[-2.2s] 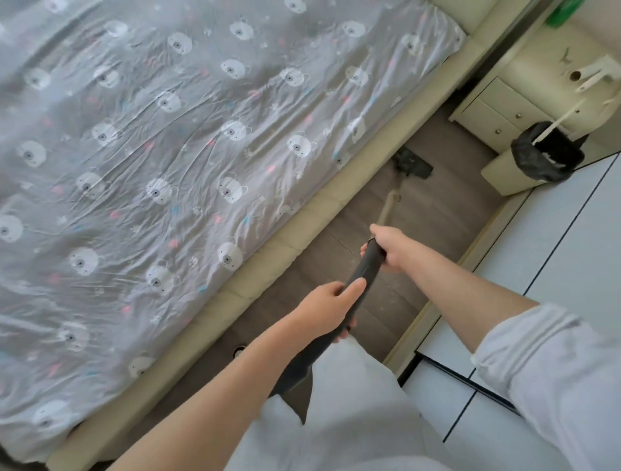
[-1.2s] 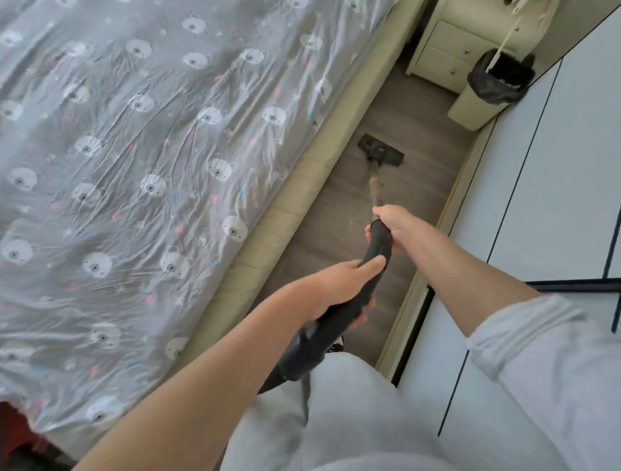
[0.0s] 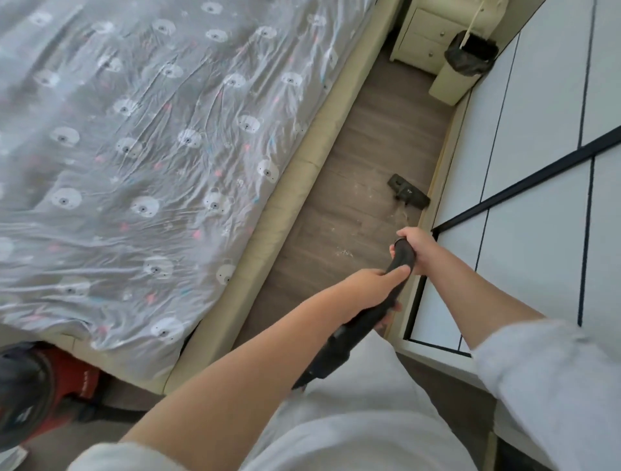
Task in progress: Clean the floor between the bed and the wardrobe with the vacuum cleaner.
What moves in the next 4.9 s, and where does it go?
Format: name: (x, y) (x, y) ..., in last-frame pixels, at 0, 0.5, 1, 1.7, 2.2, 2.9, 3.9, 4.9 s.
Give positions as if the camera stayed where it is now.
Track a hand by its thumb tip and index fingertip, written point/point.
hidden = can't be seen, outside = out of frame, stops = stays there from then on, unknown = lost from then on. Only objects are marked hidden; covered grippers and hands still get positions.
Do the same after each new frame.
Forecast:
vacuum wand with black handle and floor nozzle: (405, 231) (384, 253) (458, 165) (368, 238) (425, 151) (349, 204) (382, 143) (390, 108)
left hand: (408, 270)/(400, 292) (362, 318)/(358, 336) (473, 204)/(463, 224) (364, 308)/(363, 335) (451, 186)/(445, 206) (344, 269)/(350, 293) (409, 166)/(408, 210) (408, 127)/(405, 154)
right hand: (396, 235)/(397, 242) (361, 273)/(359, 273) (445, 181)/(445, 190) (348, 255)/(347, 265) (416, 167)/(416, 178) (332, 225)/(341, 228) (367, 168)/(366, 174) (381, 120)/(385, 126)

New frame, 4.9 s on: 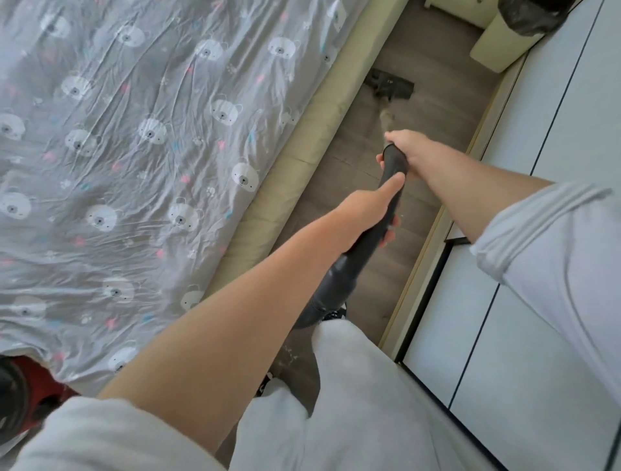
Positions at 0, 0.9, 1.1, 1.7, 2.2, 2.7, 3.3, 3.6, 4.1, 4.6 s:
vacuum wand with black handle and floor nozzle: (388, 132) (204, 452) (266, 384) (385, 336) outside (341, 403) outside (287, 450) (346, 369) outside
left hand: (406, 178)/(398, 214) outside outside (374, 435)/(357, 466) outside outside outside outside (340, 468)/outside outside
right hand: (380, 137)/(385, 146) (234, 409)/(233, 413) (281, 354)/(279, 362) (370, 330)/(371, 327) outside (324, 388)/(328, 386) outside (274, 426)/(275, 433) (335, 357)/(338, 363) outside

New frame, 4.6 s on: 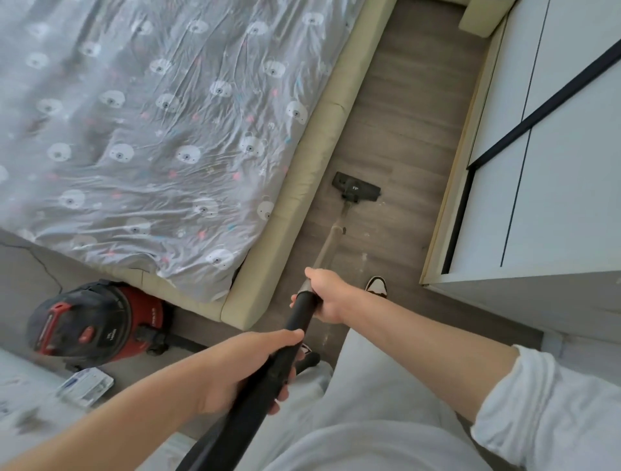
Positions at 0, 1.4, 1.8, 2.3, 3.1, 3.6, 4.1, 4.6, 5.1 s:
vacuum wand with black handle and floor nozzle: (320, 262) (278, 282) (241, 361) (364, 267) (327, 354) (337, 329) (278, 371) (362, 306) (311, 355)
left hand: (306, 339)/(302, 367) (243, 357)/(244, 376) outside (361, 332)/(354, 351) (279, 444)/(271, 465) (309, 406)/(294, 426) (211, 453)/outside (367, 386)/(361, 406) (280, 448)/outside
right hand: (301, 272)/(301, 283) (267, 290)/(285, 280) (242, 362)/(263, 352) (357, 272)/(360, 277) (314, 349)/(329, 346) (329, 323)/(334, 326) (268, 361)/(270, 366) (354, 308)/(359, 306) (302, 348)/(307, 345)

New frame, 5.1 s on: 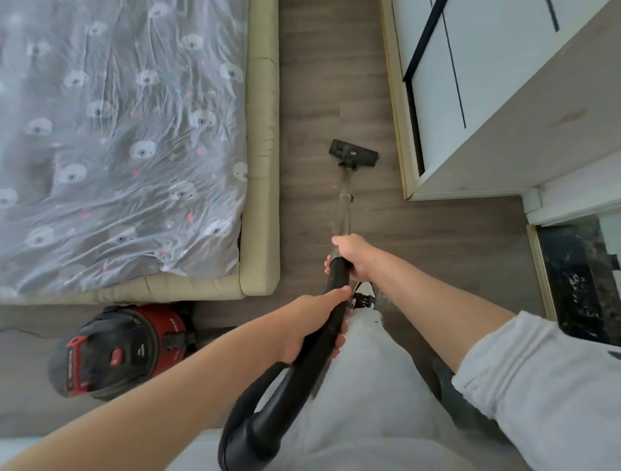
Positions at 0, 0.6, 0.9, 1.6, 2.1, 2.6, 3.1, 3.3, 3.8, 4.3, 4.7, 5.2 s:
vacuum wand with black handle and floor nozzle: (343, 229) (275, 353) (331, 272) (255, 339) (280, 272) (276, 347) (369, 342) (410, 320) (399, 317) (205, 346) (253, 277) (254, 334)
left hand: (353, 293)/(351, 319) (251, 468)/outside (338, 332)/(331, 354) (229, 444)/outside (298, 325)/(307, 349) (252, 439)/outside (353, 412)/(336, 439) (396, 380)/(383, 403) (374, 381)/(363, 399) (152, 445)/outside (255, 342)/(255, 373) (208, 426)/(202, 456)
right hand: (331, 242)/(334, 244) (265, 358)/(269, 363) (323, 273)/(329, 276) (243, 349)/(261, 338) (281, 279)/(287, 279) (264, 350)/(276, 343) (355, 336)/(355, 341) (391, 318)/(388, 325) (375, 313)/(374, 317) (195, 351)/(204, 352) (256, 284)/(277, 267) (243, 339)/(269, 321)

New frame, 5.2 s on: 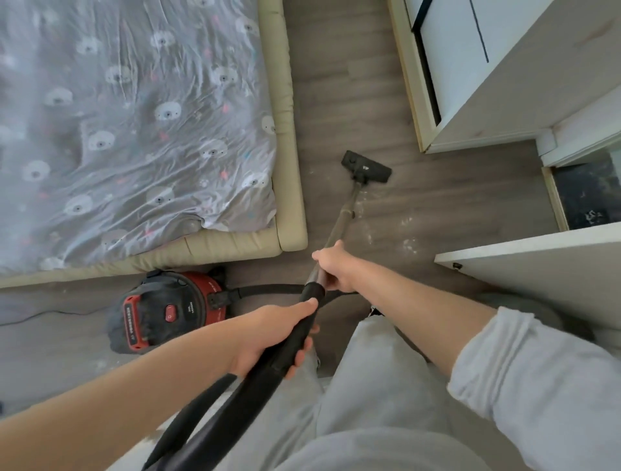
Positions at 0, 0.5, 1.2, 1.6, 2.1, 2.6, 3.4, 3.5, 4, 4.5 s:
vacuum wand with black handle and floor nozzle: (333, 241) (363, 271) (407, 252) (410, 245) (418, 241) (294, 292) (344, 191) (341, 204) (298, 300) (330, 209)
white door with black handle: (553, 272) (553, 272) (553, 272) outside (608, 214) stops
left hand: (319, 305)/(315, 335) (349, 336)/(340, 364) (399, 269)/(396, 290) (399, 268)/(398, 291) (410, 260)/(409, 283) (279, 365)/(283, 393) (356, 229)/(361, 248) (350, 244)/(355, 265) (279, 377)/(284, 412) (349, 245)/(360, 266)
right hand: (314, 256)/(332, 244) (344, 280)/(359, 272) outside outside (442, 223)/(439, 236) (276, 316)/(281, 318) (339, 213)/(348, 197) (333, 227)/(345, 209) (281, 333)/(309, 305) (324, 228)/(335, 210)

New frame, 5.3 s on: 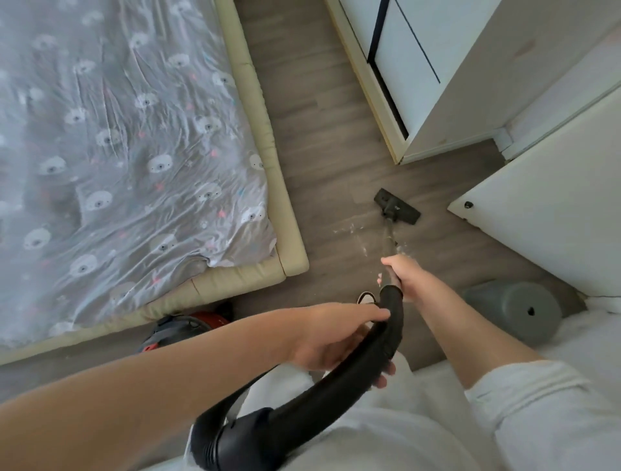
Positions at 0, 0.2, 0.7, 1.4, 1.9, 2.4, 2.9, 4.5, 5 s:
vacuum wand with black handle and floor nozzle: (391, 272) (402, 275) (397, 265) (387, 249) (323, 260) (193, 301) (297, 268) (303, 305) (275, 374)
left hand: (388, 316)/(388, 355) (375, 350)/(364, 364) (354, 299)/(339, 323) (339, 276)/(327, 308) (251, 303)/(237, 329) (49, 384)/(71, 411) (263, 327)/(250, 361) (251, 382)/(242, 405) outside
right hand: (379, 264)/(379, 268) (399, 263)/(392, 264) (392, 252)/(384, 254) (379, 245)/(374, 243) (329, 251)/(328, 249) (231, 285)/(227, 283) (313, 252)/(312, 251) (321, 284)/(321, 280) (305, 341)/(306, 334)

